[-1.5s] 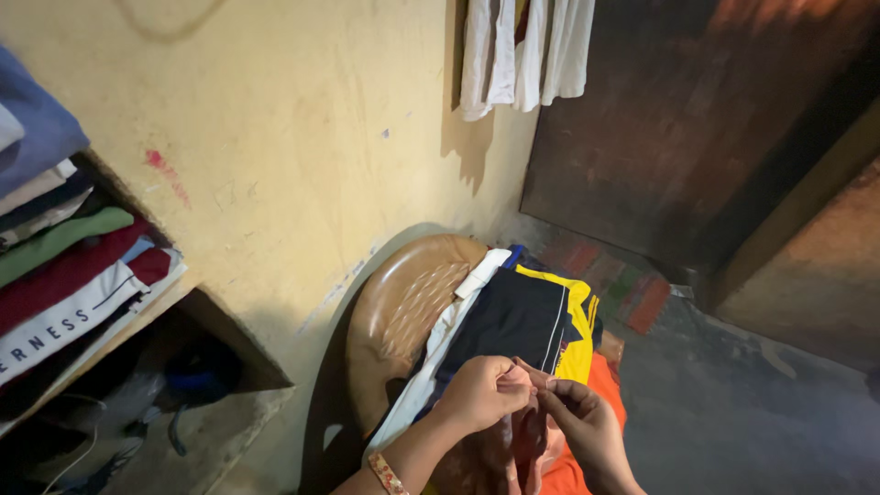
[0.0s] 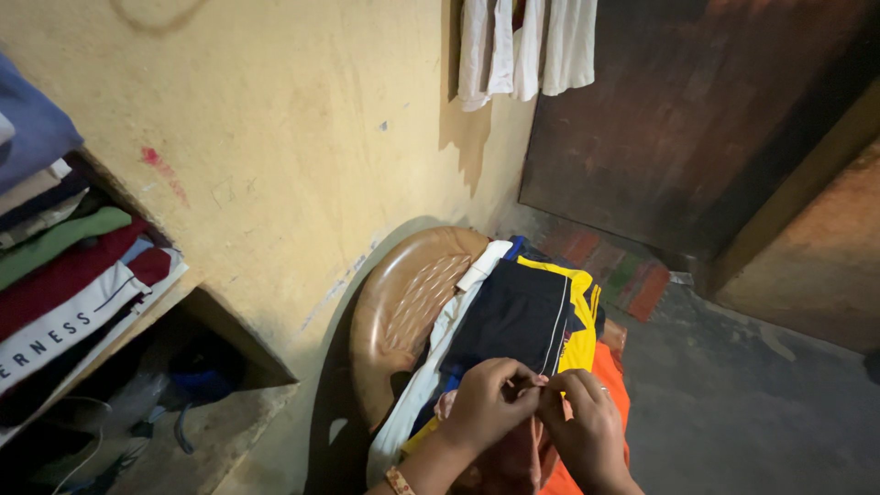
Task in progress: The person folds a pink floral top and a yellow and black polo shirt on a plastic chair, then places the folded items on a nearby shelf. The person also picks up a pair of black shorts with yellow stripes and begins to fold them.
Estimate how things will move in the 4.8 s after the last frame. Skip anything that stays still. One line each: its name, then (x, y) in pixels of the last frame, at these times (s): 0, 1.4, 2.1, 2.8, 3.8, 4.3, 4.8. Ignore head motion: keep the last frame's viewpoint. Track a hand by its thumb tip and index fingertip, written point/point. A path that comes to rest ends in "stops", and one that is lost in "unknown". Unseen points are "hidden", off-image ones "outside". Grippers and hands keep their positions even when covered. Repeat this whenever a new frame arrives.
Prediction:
pink floral top: (512, 454) (560, 402) (553, 328) (508, 350) (506, 358) (505, 363) (533, 352)
left hand: (538, 387)/(534, 380) (529, 375)/(508, 337) (476, 314)/(476, 334) (482, 397)/(491, 385) (485, 407)/(487, 405) (444, 421)/(447, 400) (416, 326)/(429, 310)
right hand: (542, 397)/(552, 389) (625, 368)/(592, 349) (685, 202)/(672, 193) (524, 379)/(525, 366) (515, 449)/(519, 429) (583, 459)/(584, 444) (681, 385)/(663, 391)

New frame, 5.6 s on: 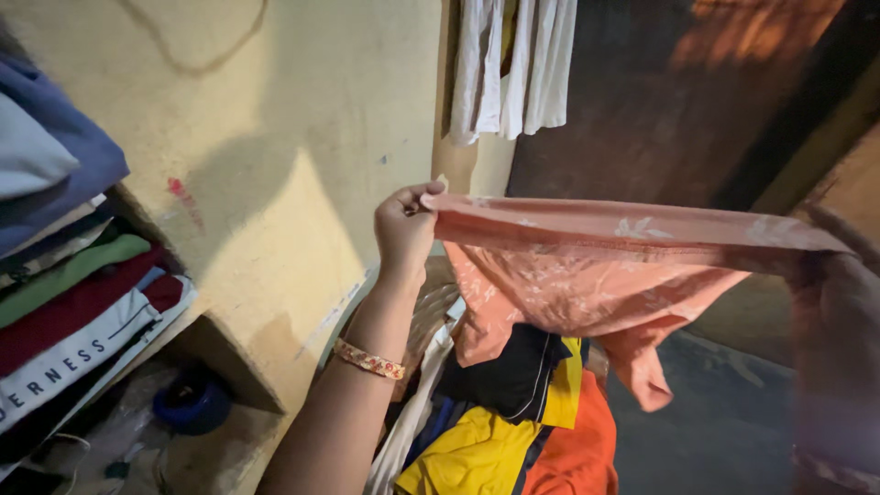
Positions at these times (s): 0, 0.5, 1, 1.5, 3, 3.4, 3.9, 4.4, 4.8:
pink floral top: (605, 282) (585, 321) (670, 302) (629, 225) (577, 334) (643, 284) (662, 237) (621, 253) (638, 222)
left hand: (430, 205)/(441, 188) (423, 187)/(447, 162) (516, 263)/(519, 245) (576, 358)/(584, 370) (502, 324)/(496, 318) (553, 213)/(551, 221) (575, 113)/(579, 101) (545, 125)/(547, 126) (478, 142)/(479, 135)
right hand: (829, 258)/(816, 229) (849, 208)/(836, 201) (858, 170)/(852, 147) (570, 156)/(560, 135) (618, 372)/(628, 358) (739, 275)/(735, 253) (866, 184)/(860, 160) (812, 185)/(818, 173) (806, 220)/(816, 218)

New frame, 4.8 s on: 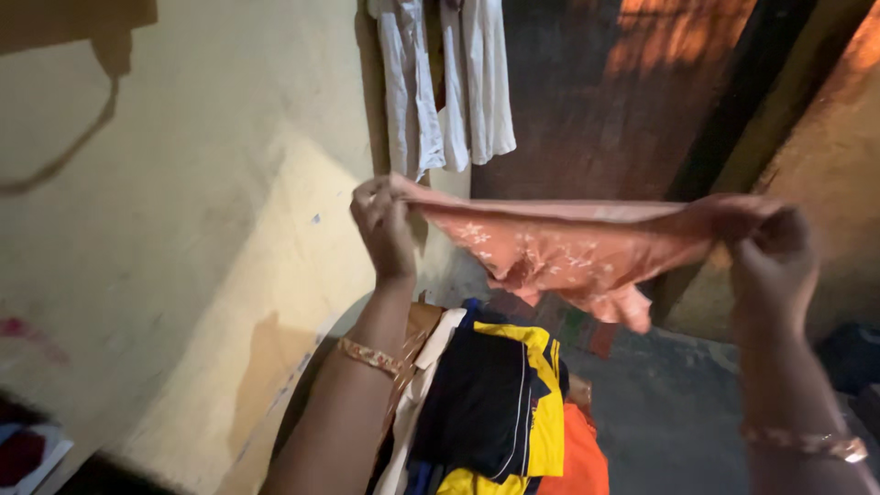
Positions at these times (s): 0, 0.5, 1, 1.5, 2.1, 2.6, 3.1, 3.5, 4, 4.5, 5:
pink floral top: (571, 254) (483, 382) (477, 405) (486, 413) (479, 410) (480, 406) (483, 416) (480, 417) (482, 415) (487, 416) (494, 411)
left hand: (396, 196)/(397, 187) (386, 395)/(381, 408) (385, 468)/(363, 458) (435, 468)/(443, 461) outside outside outside outside outside outside outside
right hand: (730, 227)/(739, 224) (550, 442)/(547, 448) outside outside/(523, 494) outside (601, 480)/(592, 473) (619, 468)/(613, 472) (614, 437)/(606, 441) (587, 405)/(585, 411) (598, 370)/(589, 377) (617, 373)/(615, 371)

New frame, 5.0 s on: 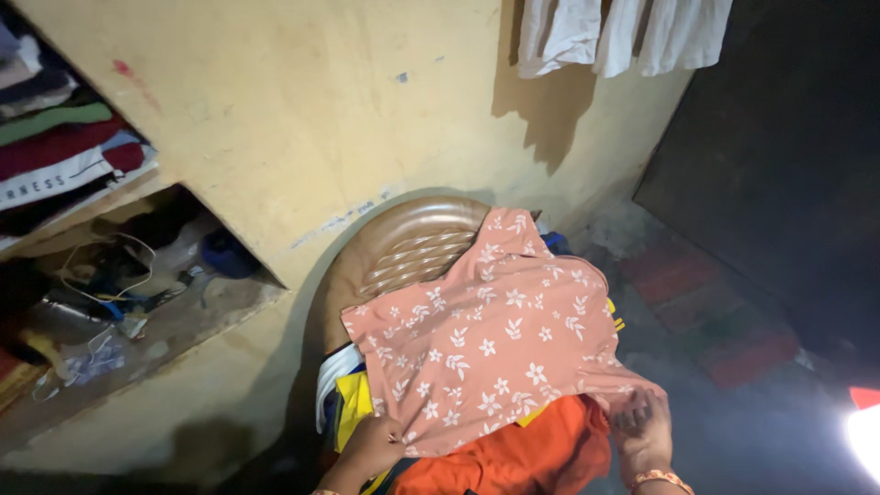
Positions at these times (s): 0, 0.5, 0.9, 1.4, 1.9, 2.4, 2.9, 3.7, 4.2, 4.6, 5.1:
pink floral top: (488, 337) (488, 329) (485, 335) (491, 339) (481, 326) (470, 321) (475, 319) (479, 320) (476, 323) (474, 323) (480, 327)
left hand: (399, 444)/(396, 444) (405, 424)/(398, 422) (387, 443)/(385, 442) (380, 465)/(389, 458) (373, 396)/(370, 398) (374, 380)/(368, 367) (373, 378)/(365, 373) (374, 409)/(358, 378) (375, 408)/(351, 386) (392, 404)/(394, 373) (395, 436)/(401, 394)
right hand: (649, 395)/(652, 393) (613, 385)/(609, 386) (591, 388)/(578, 384) (657, 396)/(643, 389) (645, 330)/(643, 332) (564, 278)/(569, 268) (579, 303)/(593, 300) (590, 312)/(613, 309) (588, 311)/(611, 306) (581, 316)/(597, 304) (545, 341)/(556, 329)

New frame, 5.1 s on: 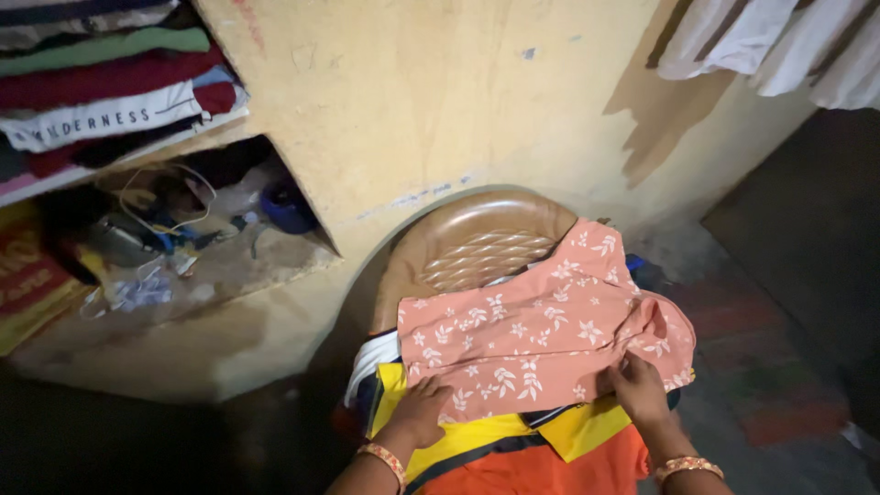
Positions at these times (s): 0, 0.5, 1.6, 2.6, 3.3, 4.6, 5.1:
left hand: (438, 429)/(449, 387) (444, 404)/(454, 380) (571, 371)/(596, 354) (595, 382)/(603, 363) (514, 303)/(505, 270) (427, 325)/(428, 311) (426, 350)/(431, 348)
right hand: (612, 367)/(623, 355) (586, 375)/(597, 372) (644, 374)/(633, 378) (672, 362)/(657, 345) (598, 274)/(609, 269) (660, 286)/(662, 277) (693, 340)/(690, 332)

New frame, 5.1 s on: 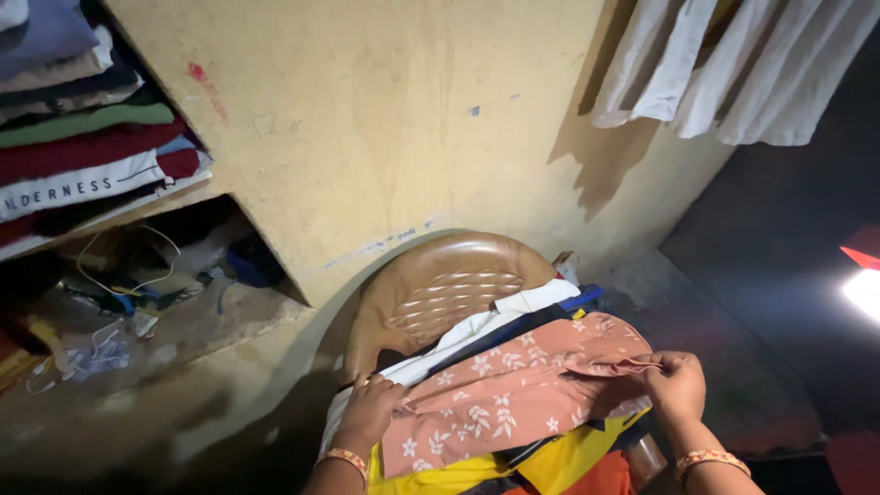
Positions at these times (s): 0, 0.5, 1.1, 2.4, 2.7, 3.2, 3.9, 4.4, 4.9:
left hand: (396, 400)/(401, 397) (412, 412)/(416, 404) (473, 402)/(499, 393) (614, 390)/(624, 365) (615, 391)/(617, 364) (565, 386)/(580, 360) (475, 410)/(478, 388) (392, 412)/(381, 390) (411, 393)/(402, 392)
right hand: (648, 368)/(645, 360) (636, 387)/(626, 381) (642, 393)/(636, 396) (641, 391)/(630, 385) (624, 360)/(627, 364) (613, 354)/(623, 346) (584, 384)/(588, 365) (513, 432)/(502, 406) (438, 459)/(447, 421)

